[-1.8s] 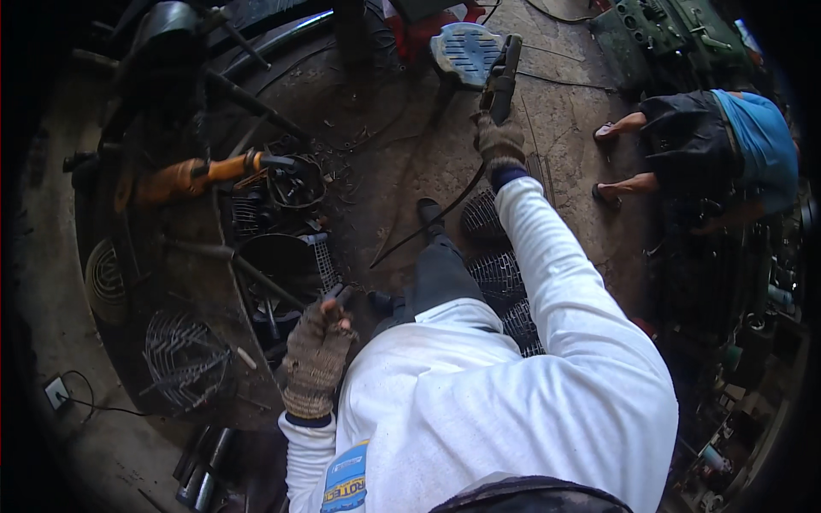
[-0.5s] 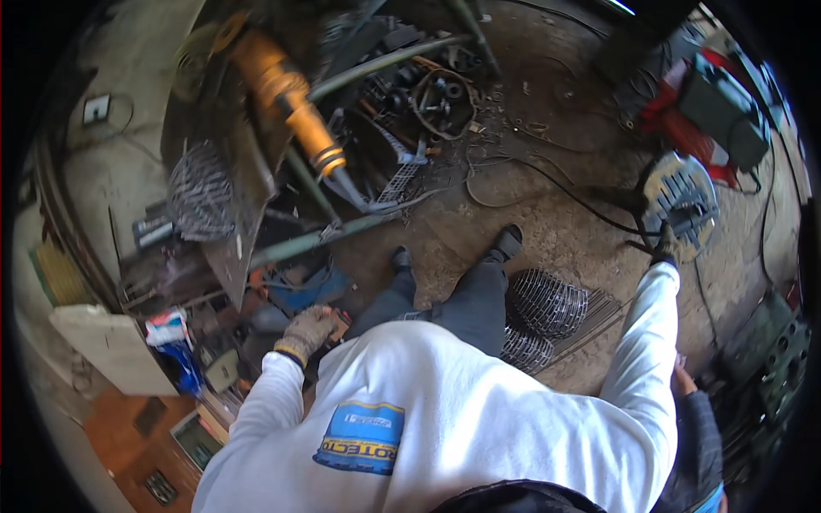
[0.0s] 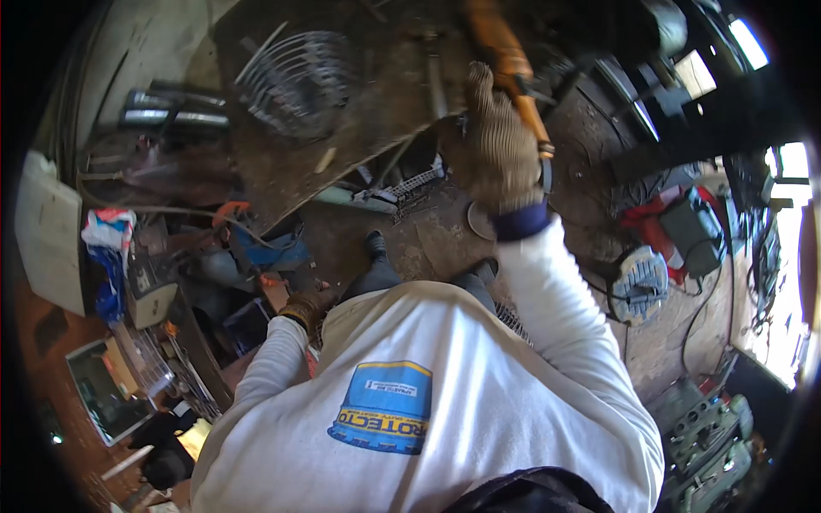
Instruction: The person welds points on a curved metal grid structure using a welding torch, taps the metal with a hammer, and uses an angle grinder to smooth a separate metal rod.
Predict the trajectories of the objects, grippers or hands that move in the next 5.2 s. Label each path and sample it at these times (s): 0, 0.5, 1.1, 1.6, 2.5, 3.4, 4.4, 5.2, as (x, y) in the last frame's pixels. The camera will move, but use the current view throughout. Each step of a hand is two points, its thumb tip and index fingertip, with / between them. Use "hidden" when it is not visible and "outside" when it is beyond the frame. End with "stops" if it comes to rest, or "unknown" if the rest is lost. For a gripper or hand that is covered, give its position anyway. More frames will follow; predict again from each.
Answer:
metal ball-peen hammer: (435, 77) (450, 67) (274, 170) (250, 177) (270, 171) (240, 181) (267, 179) (254, 186)
left hand: (335, 293)/(327, 287) (289, 292)/(291, 291) (297, 284)/(301, 280) (296, 290)/(301, 285) (293, 280)/(297, 277) (288, 278)/(290, 278) (286, 273)/(289, 273) (281, 264)/(284, 265)
right hand: (454, 126)/(486, 86) (440, 119)/(448, 105) (276, 210)/(284, 176) (252, 221)/(255, 184) (240, 225)/(259, 194) (233, 210)/(249, 183) (234, 206)/(259, 194) (246, 219)/(256, 194)

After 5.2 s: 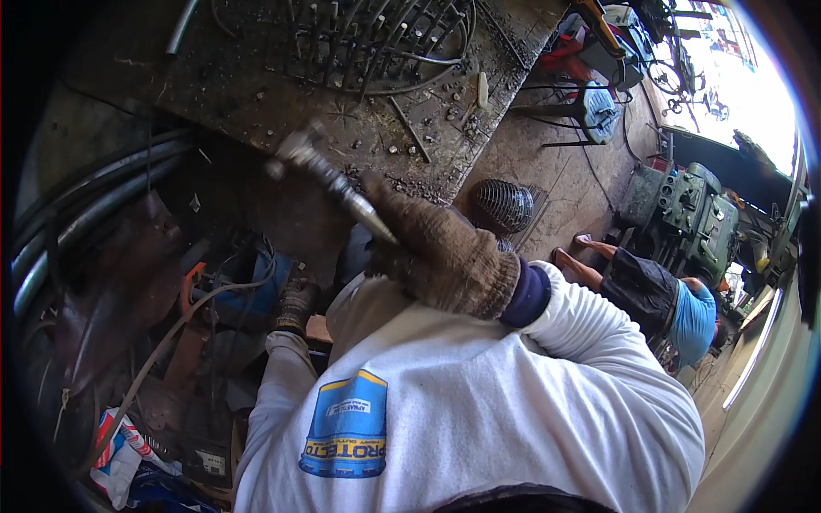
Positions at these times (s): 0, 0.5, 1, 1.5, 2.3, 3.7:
metal ball-peen hammer: (336, 185) (356, 165) (348, 173) (512, 102) outside (503, 8)
orange angle grinder: (593, 17) (593, 17) (593, 17) (593, 17) (593, 17) outside
left hand: (311, 284)/(307, 284) (312, 286)/(305, 284) (313, 284)/(308, 286) (320, 279)/(316, 279) (316, 272)/(306, 279) (384, 129)/(337, 123)
right hand: (384, 233)/(370, 186) (381, 235)/(366, 196) (382, 244)/(367, 191) (493, 188)/(491, 141) (500, 6)/outside (561, 9)/(542, 6)

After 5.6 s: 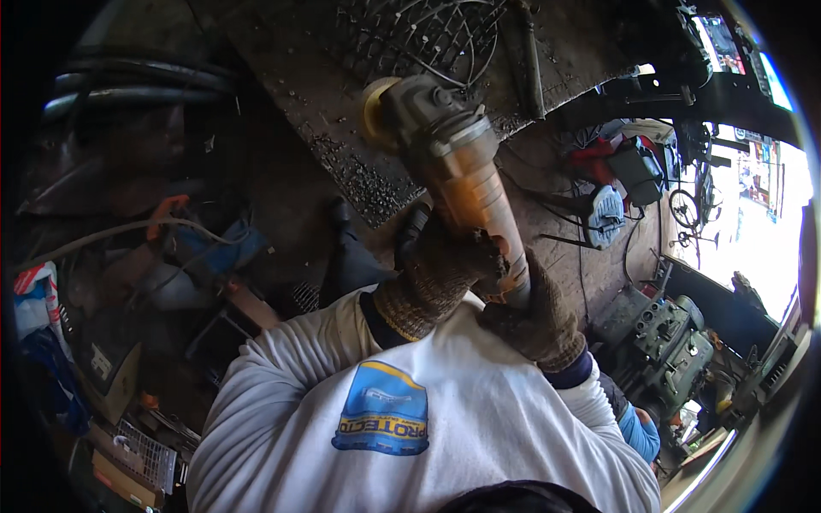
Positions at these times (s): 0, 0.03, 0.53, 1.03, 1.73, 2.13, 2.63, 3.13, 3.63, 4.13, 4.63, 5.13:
orange angle grinder: (462, 180) (458, 183) (455, 190) (451, 193) (446, 193) (439, 191) (434, 181) (435, 185) (430, 190) (565, 143) (601, 109) (586, 46)
left hand: (498, 258)/(483, 220) (495, 260)/(482, 223) (483, 267)/(469, 213) (470, 284)/(460, 236) (471, 278)/(452, 245) (464, 278)/(453, 247) (465, 252)/(451, 220) (462, 259)/(451, 239) (453, 270)/(449, 247) (568, 207)/(568, 181) (594, 162)/(582, 143) (469, 209)/(449, 164)
right hand: (488, 311)/(498, 254) (484, 311)/(495, 255) (454, 319)/(478, 255) (444, 319)/(466, 261) (440, 319)/(462, 257) (441, 313)/(460, 252) (431, 311)/(457, 254) (444, 314)/(465, 244) (449, 311)/(480, 237) (544, 291)/(526, 245) (568, 211)/(577, 179) (585, 113)/(576, 104)

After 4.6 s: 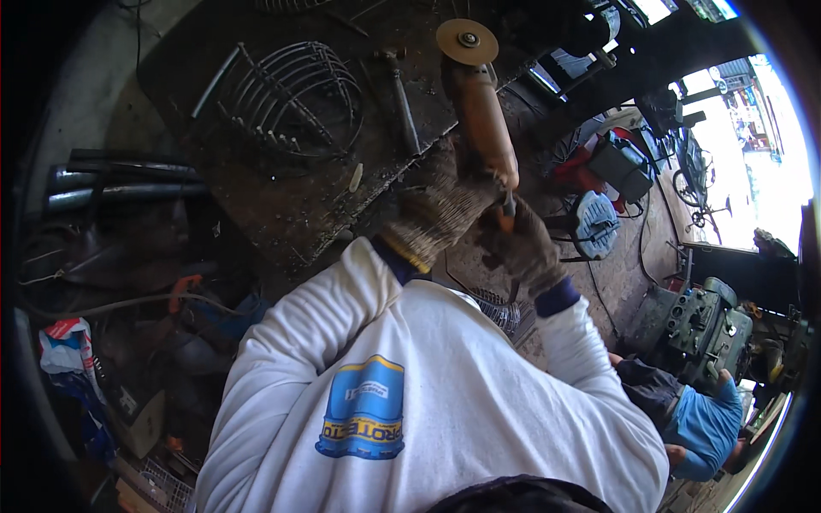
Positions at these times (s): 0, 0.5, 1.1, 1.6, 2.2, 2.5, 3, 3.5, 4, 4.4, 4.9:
metal ball-peen hammer: (402, 97) (402, 97) (402, 97) (417, 80) (326, 202) (306, 200) (297, 224) (293, 245) (299, 210) (286, 217) (297, 230)
orange angle grinder: (484, 118) (473, 62) (476, 54) (463, 66) stops
left hand: (483, 173)/(479, 159) (354, 254)/(333, 222) (258, 250)/(243, 235) (274, 250)/(261, 228) (228, 180)/(210, 167) (228, 178)/(215, 167) (226, 181)/(207, 167) (226, 184)/(220, 173) (221, 185)/(216, 173) (229, 185)/(211, 170) (228, 185)/(215, 172)
right hand: (483, 230)/(491, 196) (492, 127)/(486, 122) (498, 114)/(516, 100) (428, 109)/(432, 98) (353, 220)/(349, 176) (332, 217)/(324, 170) (328, 236)/(315, 203) (320, 245)/(316, 202) (325, 223)/(319, 198) (313, 239)/(312, 207) (330, 254)/(329, 216)

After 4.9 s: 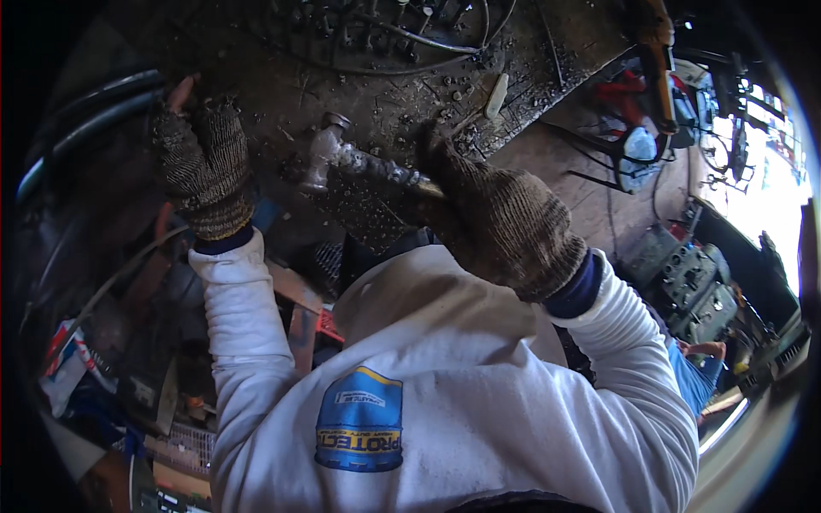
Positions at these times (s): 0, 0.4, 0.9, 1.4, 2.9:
metal ball-peen hammer: (369, 165) (374, 172) (367, 107) (318, 191) (360, 157)
left hand: (224, 93)/(198, 76) (204, 103)/(172, 88) (216, 96)/(186, 81) (234, 95)/(204, 76) (222, 98)/(191, 81)
right hand: (431, 209)/(427, 145) (444, 213)/(437, 163) (420, 155)/(410, 107) (398, 210)/(390, 142) (427, 198)/(423, 156)

